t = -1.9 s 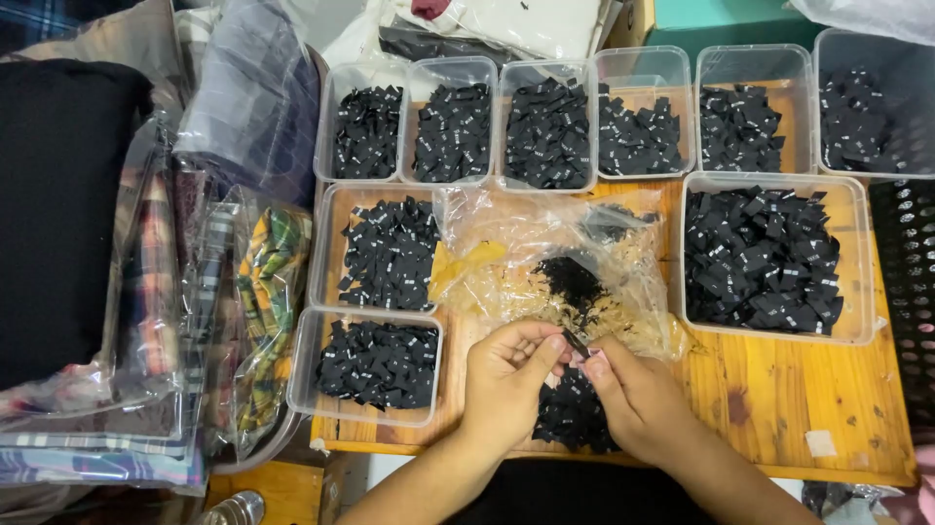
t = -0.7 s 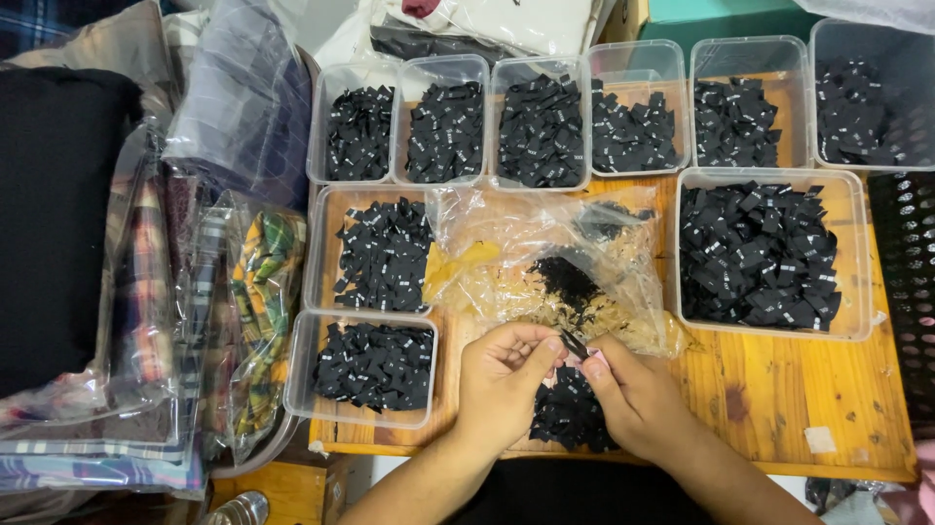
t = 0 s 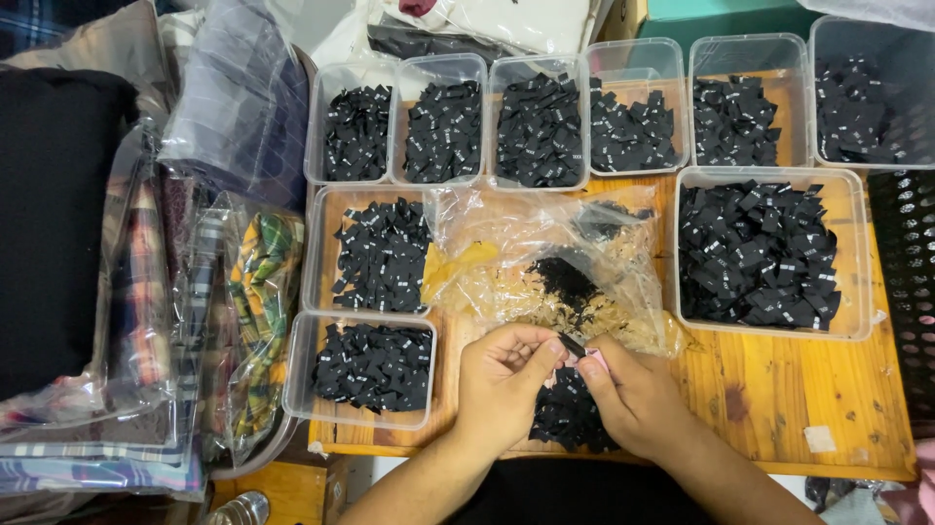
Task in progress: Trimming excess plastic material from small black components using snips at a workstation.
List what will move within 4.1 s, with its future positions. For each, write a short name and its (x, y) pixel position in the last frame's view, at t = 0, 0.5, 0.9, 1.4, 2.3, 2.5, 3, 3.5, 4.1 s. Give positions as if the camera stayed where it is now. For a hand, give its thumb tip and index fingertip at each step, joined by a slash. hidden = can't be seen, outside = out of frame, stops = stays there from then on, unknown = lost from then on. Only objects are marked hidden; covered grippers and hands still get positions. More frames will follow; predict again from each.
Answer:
black-bladed thread snips: (579, 350) (590, 350) (612, 341) (603, 345) (618, 391) (637, 427) (658, 454) (674, 445) (710, 395)
pink fabric scrap: (593, 357) (596, 359) (618, 367) (613, 391) (603, 438) (612, 457) outside (634, 522) (591, 474)
small black label: (565, 341) (561, 339) (540, 337) (374, 392) hidden hidden hidden hidden hidden
left hand: (560, 344)/(562, 344) (555, 341)/(559, 335) (530, 345)/(539, 326) (396, 378)/(394, 368) (597, 461)/(585, 413) (600, 484)/(598, 447) outside/(625, 464) outside/(644, 515) (599, 496)/(569, 477)
right hand: (586, 363)/(589, 374) (596, 358)/(588, 383) (623, 344)/(628, 381) (607, 352)/(592, 375) (612, 420)/(614, 379) (631, 440)/(619, 417) (672, 439)/(654, 450) (698, 415)/(683, 414) (714, 381)/(720, 376)

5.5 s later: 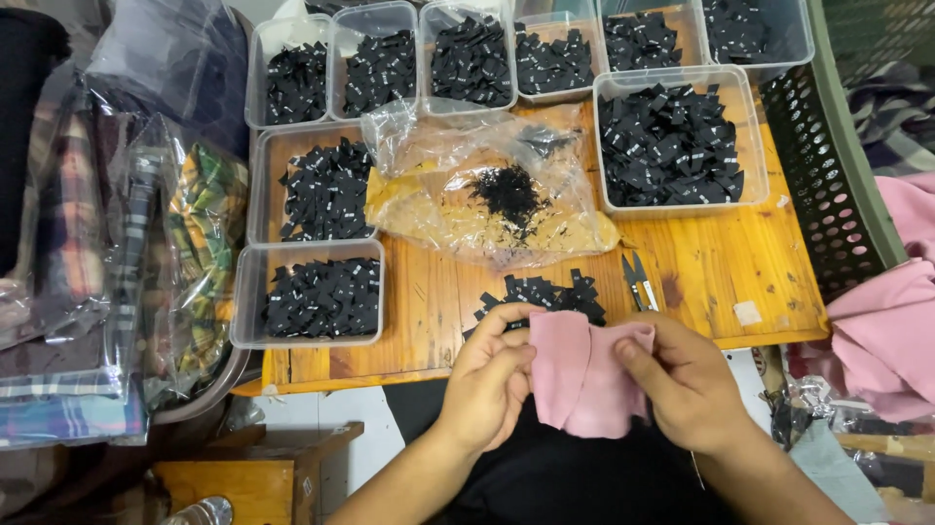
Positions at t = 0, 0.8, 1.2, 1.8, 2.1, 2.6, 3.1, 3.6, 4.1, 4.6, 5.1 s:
black-bladed thread snips: (640, 287) (640, 287) (640, 287) (660, 296) (664, 336) (558, 331) (569, 331) (572, 320) (564, 314) (560, 317) (574, 320)
pink fabric scrap: (587, 375) (606, 371) (629, 374) (590, 389) (567, 311) (544, 331) (592, 375) (573, 356) (567, 346) (555, 346) (557, 355)
left hand: (531, 350)/(541, 314) (541, 341)/(559, 314) (569, 352)/(594, 354) (539, 348)/(564, 344) (518, 295)/(538, 273) (565, 376)/(518, 263) (557, 379)/(553, 328) (549, 375)/(534, 323) (546, 352)/(537, 322) (533, 350)/(527, 318) (530, 350)/(535, 341)
right hand: (625, 348)/(607, 335) (667, 336)/(649, 357) (674, 347)/(675, 345) (657, 316)/(661, 283) (658, 353)/(655, 334) (593, 323)/(592, 236) (597, 324)/(575, 309) (586, 313)/(586, 323) (579, 312)/(599, 335) (584, 317)/(578, 303) (591, 308)/(587, 313)

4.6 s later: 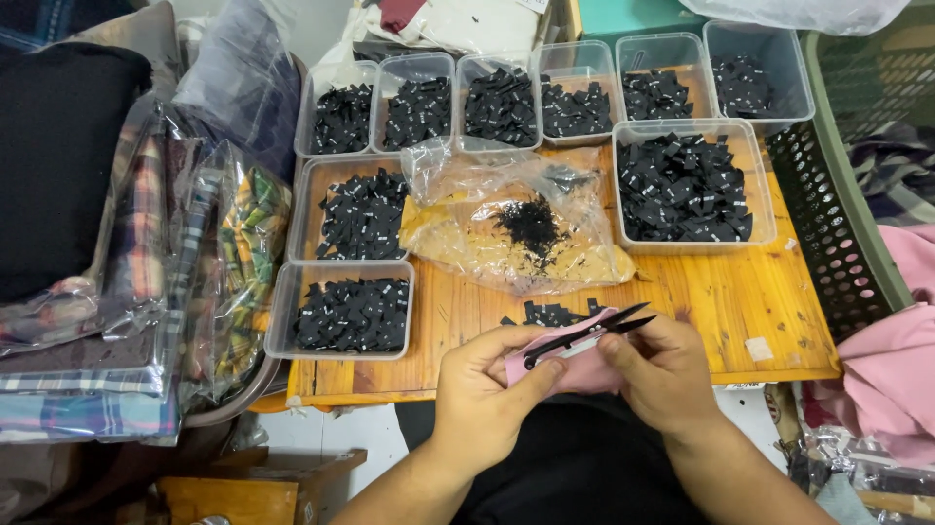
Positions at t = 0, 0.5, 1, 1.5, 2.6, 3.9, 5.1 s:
black-bladed thread snips: (583, 337) (596, 339) (586, 354) (584, 347) (549, 340) (561, 330) (566, 326)
pink fabric scrap: (577, 365) (580, 372) (585, 373) (585, 370) (561, 351) (579, 387) (593, 388)
left hand: (558, 365)/(553, 335) (556, 364)/(562, 355) (531, 337)/(546, 328) (571, 374)/(570, 368) (560, 359)/(562, 335) (570, 365)/(572, 345) (593, 378)/(559, 322)
right hand: (604, 339)/(598, 326) (611, 331)/(607, 335) (601, 342)/(595, 342) (589, 349)/(610, 365) (551, 396)/(573, 375) (585, 343)/(581, 343) (567, 341)/(580, 294)

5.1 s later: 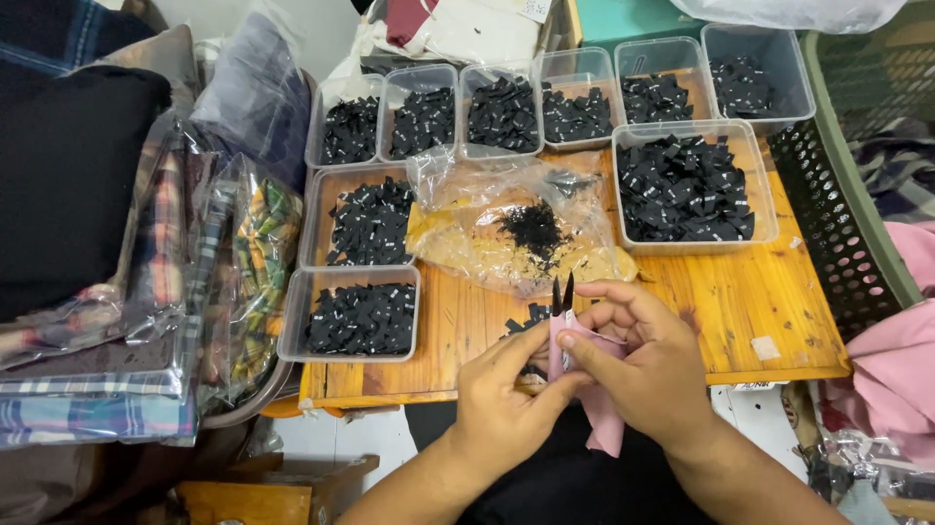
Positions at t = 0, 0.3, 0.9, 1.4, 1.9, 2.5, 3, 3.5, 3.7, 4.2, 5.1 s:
black-bladed thread snips: (562, 324) (560, 324) (557, 326) (551, 324) (538, 332) (524, 334) (524, 332) (554, 337) (555, 337) (551, 343) (511, 323)
pink fabric scrap: (590, 384) (585, 381) (582, 376) (572, 371) (555, 365) (568, 352) (564, 344) (554, 361) (563, 369) (561, 379) (535, 329)
left hand: (590, 374)/(556, 320) (559, 355)/(564, 326) (557, 349)/(555, 322) (553, 356)/(542, 317) (537, 361)/(540, 330) (531, 359)/(529, 318) (538, 350)/(528, 323) (559, 383)/(552, 341) (552, 366)/(560, 346) (531, 365)/(550, 351) (521, 329)/(536, 359)
right hand: (565, 338)/(577, 292) (563, 339)/(573, 294) (568, 338)/(576, 285) (569, 331)/(588, 321) (561, 352)/(558, 302) (594, 314)/(590, 320) (561, 351)/(571, 343) (561, 332)/(564, 336) (562, 324)/(562, 325) (557, 324)/(556, 331) (537, 356)/(556, 346)

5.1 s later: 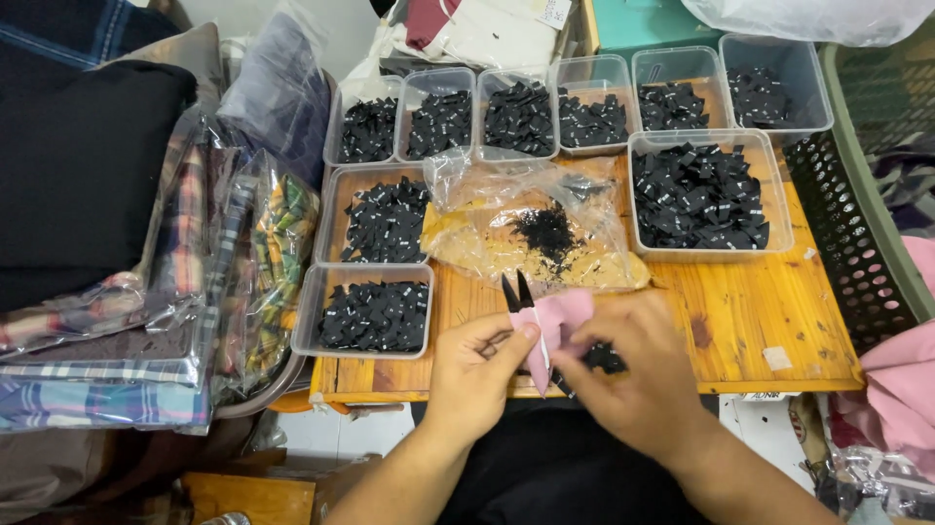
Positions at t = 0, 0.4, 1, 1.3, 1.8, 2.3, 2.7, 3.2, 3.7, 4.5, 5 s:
black-bladed thread snips: (527, 321) (518, 324) (524, 331) (522, 332) (521, 330) (517, 325) (530, 324) (495, 318) (496, 316) (546, 339) (555, 339)
pink fabric scrap: (551, 328) (540, 324) (546, 331) (554, 326) (547, 335) (535, 349) (543, 362) (528, 328) (523, 339) (560, 387) (560, 383)
left hand: (538, 327)/(551, 357) (531, 341)/(543, 345) (536, 347)/(547, 344) (537, 348)/(547, 336) (534, 346)/(540, 324) (532, 349)/(526, 333) (545, 354)/(546, 329) (514, 330)/(483, 361) (520, 334)/(522, 339) (567, 370)/(561, 371) (566, 370)/(558, 373)
right hand: (553, 355)/(572, 346) (540, 377)/(554, 376) (543, 375)/(546, 342) (548, 365)/(551, 353) (557, 370)/(562, 351) (551, 352)/(554, 322) (557, 338)/(574, 330) (529, 374)/(550, 353) (536, 362)/(548, 352) (563, 321)/(553, 309) (566, 313)/(563, 313)

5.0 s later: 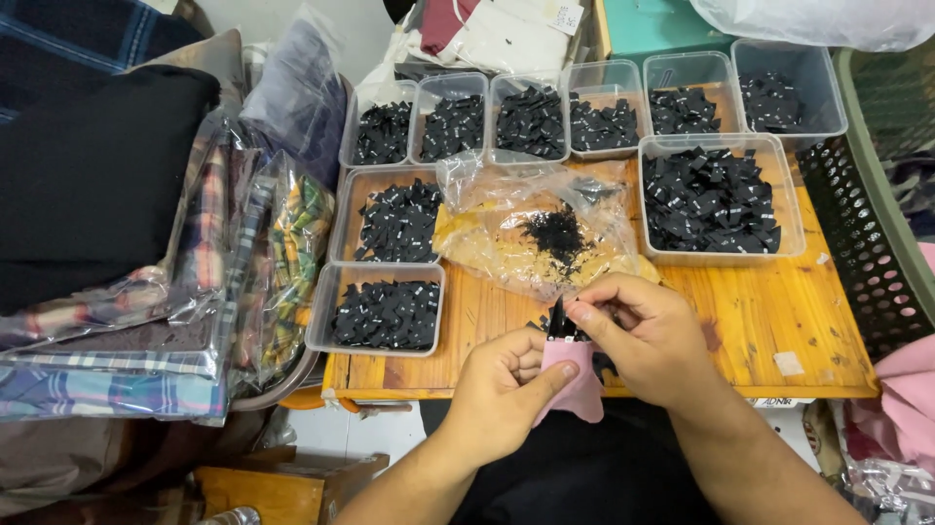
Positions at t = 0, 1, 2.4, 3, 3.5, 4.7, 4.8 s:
black-bladed thread snips: (564, 337) (559, 342) (551, 329) (554, 315) (560, 319) (577, 313) (577, 313)
pink fabric scrap: (568, 381) (556, 377) (545, 365) (568, 381) (556, 373) (556, 363) (554, 360)
left hand: (574, 367)/(566, 371) (561, 369)/(567, 344) (554, 356)/(543, 343) (549, 353)/(550, 320) (530, 346)/(534, 341) (544, 362)/(532, 336) (541, 358)/(531, 337)
right hand: (575, 311)/(571, 311) (570, 332)/(575, 344) (565, 342)/(567, 347) (569, 325)/(565, 324) (569, 332)/(570, 327) (574, 329)/(589, 325) (572, 326)/(587, 312)

